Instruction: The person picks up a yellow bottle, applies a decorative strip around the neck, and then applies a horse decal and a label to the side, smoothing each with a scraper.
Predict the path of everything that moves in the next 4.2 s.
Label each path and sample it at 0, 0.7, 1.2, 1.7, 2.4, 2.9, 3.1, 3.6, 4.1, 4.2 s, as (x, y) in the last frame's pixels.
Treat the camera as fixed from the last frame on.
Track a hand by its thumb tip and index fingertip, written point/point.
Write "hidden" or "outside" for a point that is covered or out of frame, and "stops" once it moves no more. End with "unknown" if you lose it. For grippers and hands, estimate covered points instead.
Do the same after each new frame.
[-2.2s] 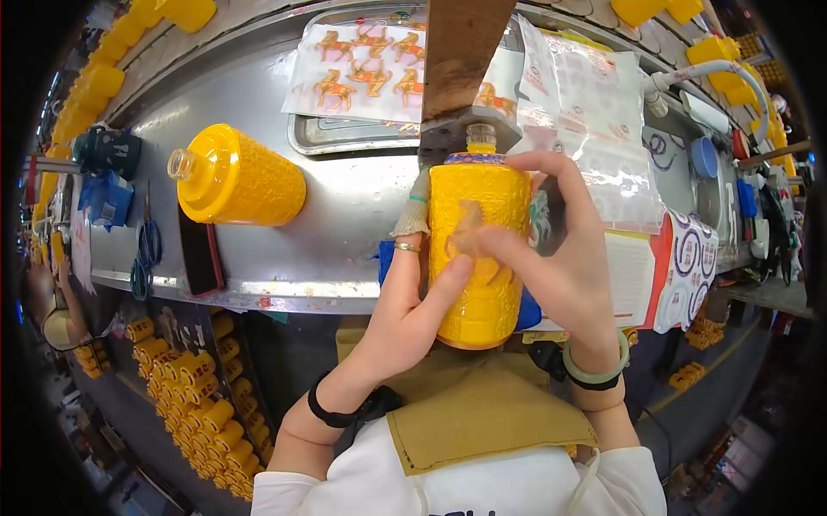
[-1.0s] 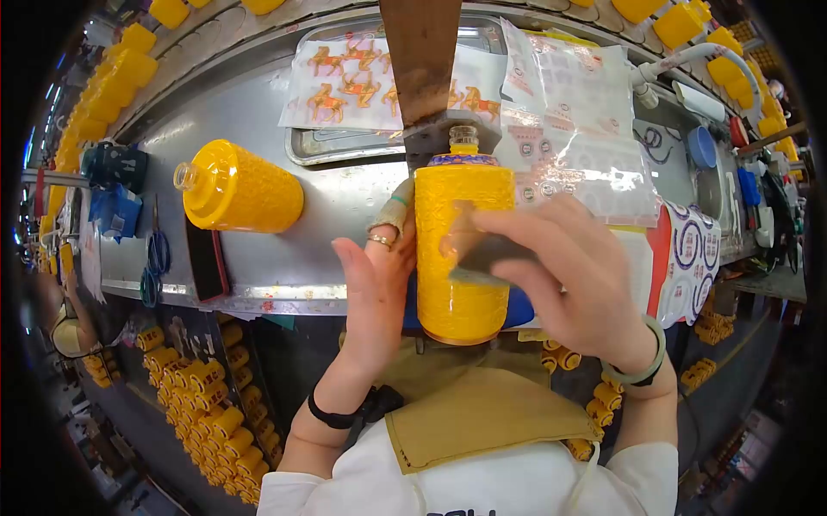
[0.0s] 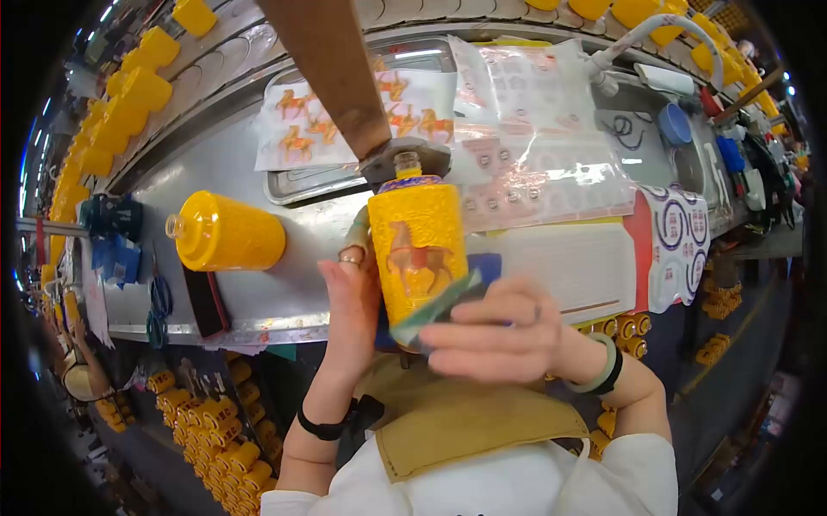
green and black scraper: (437, 307) (605, 290) hidden hidden (558, 306) (487, 320) (500, 314) (498, 309) stops
small red text decal: hidden hidden hidden (676, 305) (594, 313) (429, 313) stops
left hand: (317, 252)/(381, 209) (441, 347)/(411, 237) (374, 328)/(373, 200) (353, 285)/(374, 209) (336, 297)/(355, 237) (420, 315)/(375, 243) (419, 316)/(376, 244) (416, 304)/(374, 235) (421, 323)/(376, 247) (417, 321)/(374, 247)
right hand: (464, 333)/(449, 342) (589, 272)/(594, 263) (670, 319)/(669, 299) (669, 304)/(663, 315) (521, 286)/(536, 287) (442, 311)/(458, 307) (448, 310)/(465, 301) (443, 313)/(468, 304) stops

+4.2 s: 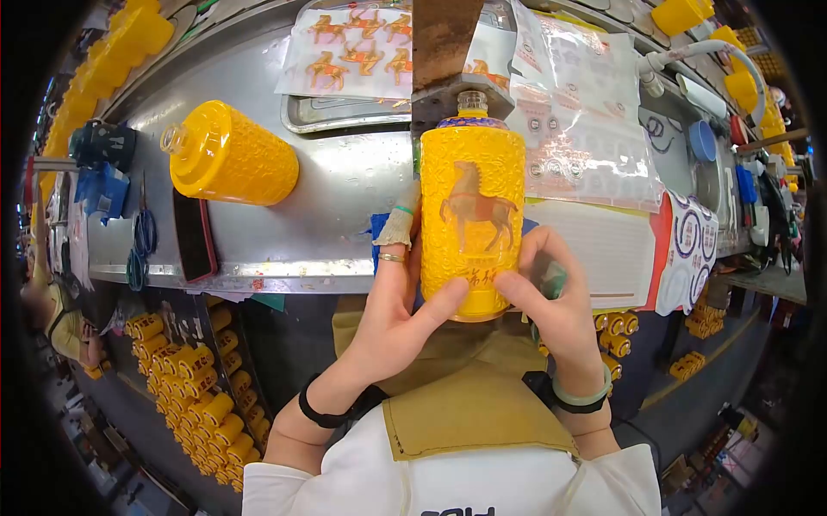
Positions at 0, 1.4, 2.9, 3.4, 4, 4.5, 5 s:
green and black scraper: (552, 280) (552, 278) (524, 313) (528, 307) (534, 304) (524, 222) (572, 199)
left hand: (463, 284)/(419, 191) (457, 280)/(421, 190) (477, 301)/(414, 210) (484, 303)/(411, 209) (471, 304)/(413, 212) (496, 314)/(416, 200) (489, 321)/(416, 199)
right hand: (496, 279)/(521, 272) (494, 279)/(521, 273) (519, 317)/(519, 303) (532, 288)/(538, 272) (544, 283)/(547, 273) (549, 210)/(544, 165) (576, 189)/(579, 166)

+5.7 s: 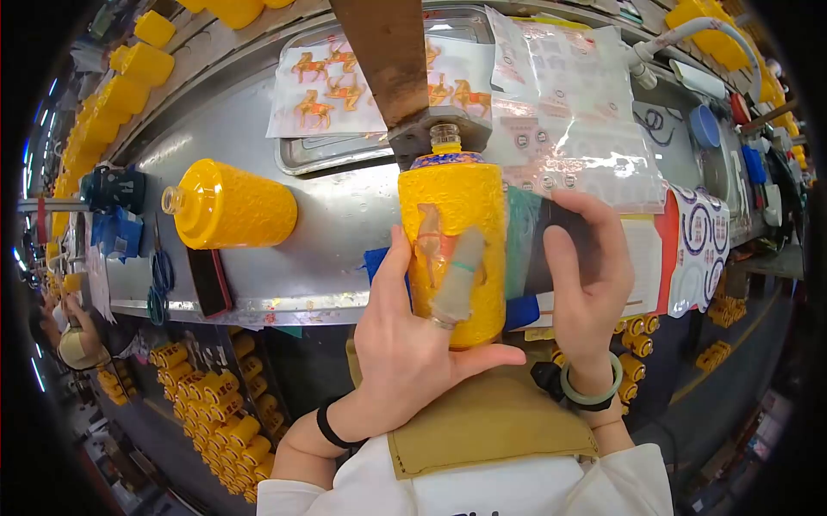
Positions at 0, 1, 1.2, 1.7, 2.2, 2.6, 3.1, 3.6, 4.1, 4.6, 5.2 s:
green and black scraper: (543, 243) (531, 254) (530, 253) (530, 252) (528, 251) (529, 251) (530, 255) (530, 257) (529, 257) (530, 257) (522, 302)
left hand: (515, 354)/(465, 244) (494, 351)/(439, 261) (495, 349)/(443, 257) (476, 328)/(427, 240) (464, 340)/(415, 246) (464, 364)/(415, 260) (510, 363)/(456, 252) (498, 347)/(455, 255) (470, 320)/(451, 263) (466, 316)/(451, 253) (454, 331)/(445, 302)
right hand: (550, 233)/(555, 198) (542, 238)/(541, 209) (543, 239)/(541, 210) (540, 236)/(536, 207) (540, 235)/(535, 207) (539, 235)/(535, 207) (539, 237)/(534, 210) (540, 238)/(535, 212) (538, 240)/(533, 211) (539, 241)/(531, 210) (524, 288)/(536, 259)

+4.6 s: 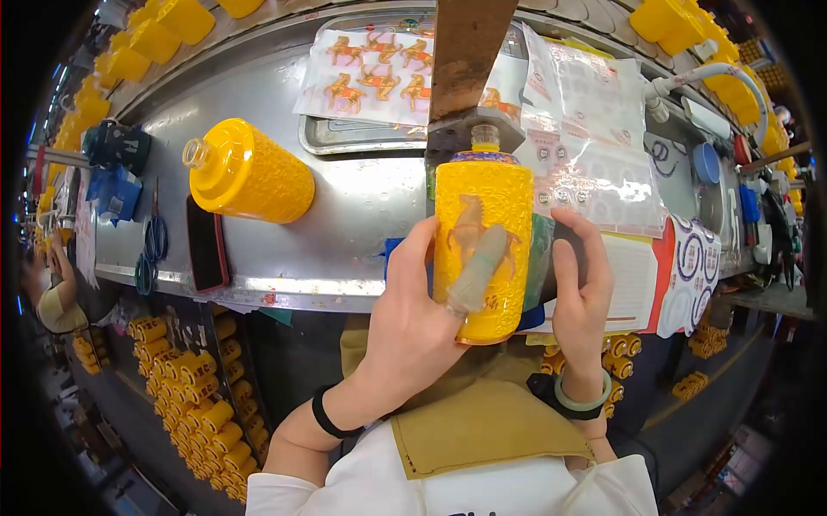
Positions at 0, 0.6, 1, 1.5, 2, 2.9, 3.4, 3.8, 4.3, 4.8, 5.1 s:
green and black scraper: (550, 261) (547, 299) (555, 294) (493, 283) (542, 269) (599, 252) (581, 255) (615, 269) (620, 255) (623, 244) (625, 239)
horse decal: (478, 239) (479, 238) (486, 238) (482, 230) (492, 238) (523, 234) hidden hidden hidden hidden hidden
left hand: (484, 312)/(483, 247) (468, 326)/(469, 295) (472, 325)/(432, 258) (473, 327)/(424, 256) (478, 330)/(410, 245) (463, 333)/(456, 303) (498, 342)/(457, 266) (500, 334)/(481, 277) (501, 334)/(484, 273) (500, 333)/(480, 271) (503, 332)/(478, 267)
right hand: (561, 246)/(556, 217) (550, 286)/(564, 259) (562, 284)/(575, 238) (510, 287)/(501, 246) (507, 183)/(503, 122) (607, 240)/(617, 221) (593, 245)/(602, 225) (584, 247)/(596, 224) (641, 264)/(638, 235) (613, 225)/(595, 190) (630, 236)/(620, 206)

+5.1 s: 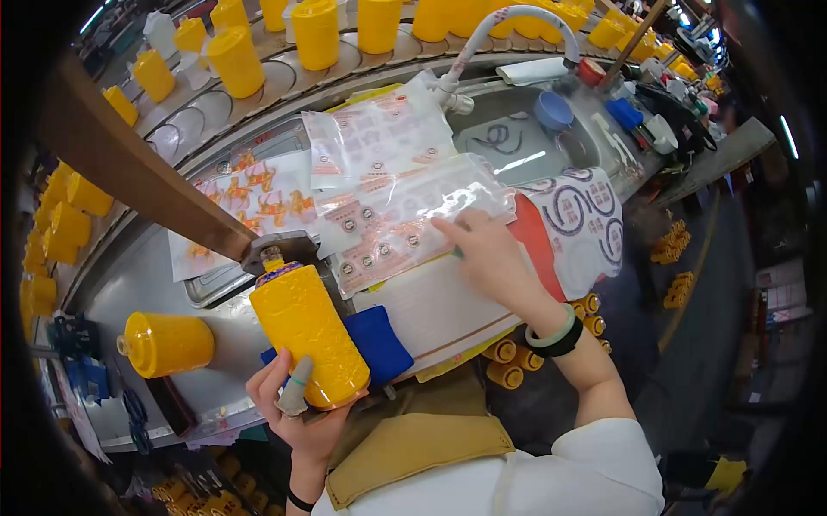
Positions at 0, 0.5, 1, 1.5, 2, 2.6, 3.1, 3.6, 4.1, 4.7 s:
green and black scraper: (459, 250) (355, 179) (350, 151) (363, 151) (375, 152) hidden hidden hidden hidden hidden
translucent white cover sheet: (379, 133) (379, 133) (378, 121) (404, 119) (385, 109) (485, 103) (636, 301) hidden hidden hidden
left hand: (362, 388)/(291, 357) (362, 389)/(305, 363) (357, 389)/(310, 361) (359, 389)/(308, 364) (357, 389)/(308, 364) (359, 388)/(307, 361) (358, 386)/(297, 356) (360, 387)/(302, 359) (358, 388)/(312, 359) (359, 388)/(311, 361)
right hand: (464, 245)/(437, 226) (338, 190)/(346, 177) (335, 156)/(350, 154) (439, 129)/(453, 130) (367, 160)/(385, 142) (530, 114)/(533, 95) (631, 318)/(635, 315) (623, 241)/(627, 233) (443, 146)/(427, 134) (440, 144)/(426, 134)

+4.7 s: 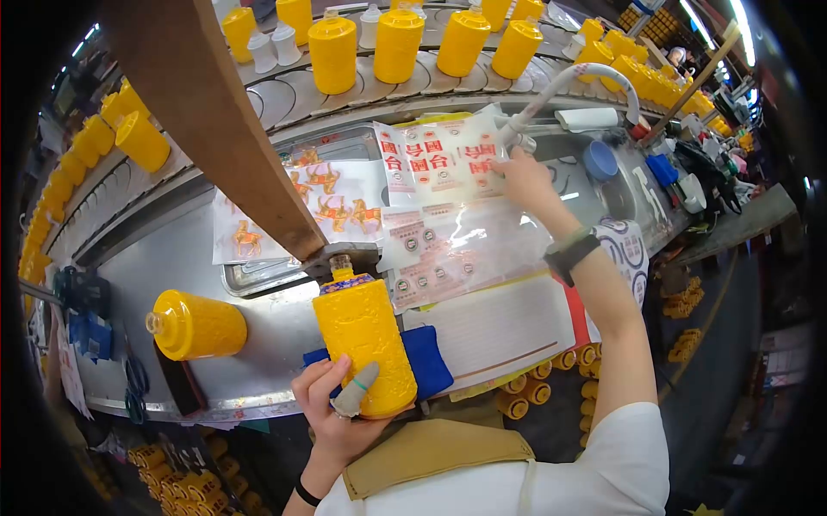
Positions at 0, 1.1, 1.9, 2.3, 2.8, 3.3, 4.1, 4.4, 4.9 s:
green and black scraper: hidden hidden (411, 353) (406, 321) (402, 291) (418, 320) stops
large red Chinese character decal: (479, 160) (551, 206) (370, 363) (369, 341) stops
left hand: (404, 401)/(370, 371) (406, 399)/(371, 369) (400, 413)/(313, 338) (364, 363)/(323, 311) (369, 364)/(320, 306) (346, 338)/(317, 292) (339, 334)/(315, 289) unknown
right hand: (503, 180)/(491, 168) (551, 195)/(560, 193) (379, 356)/(351, 316) (379, 314)/(368, 270) (352, 305)/(372, 274) (373, 324)/(389, 313) stops

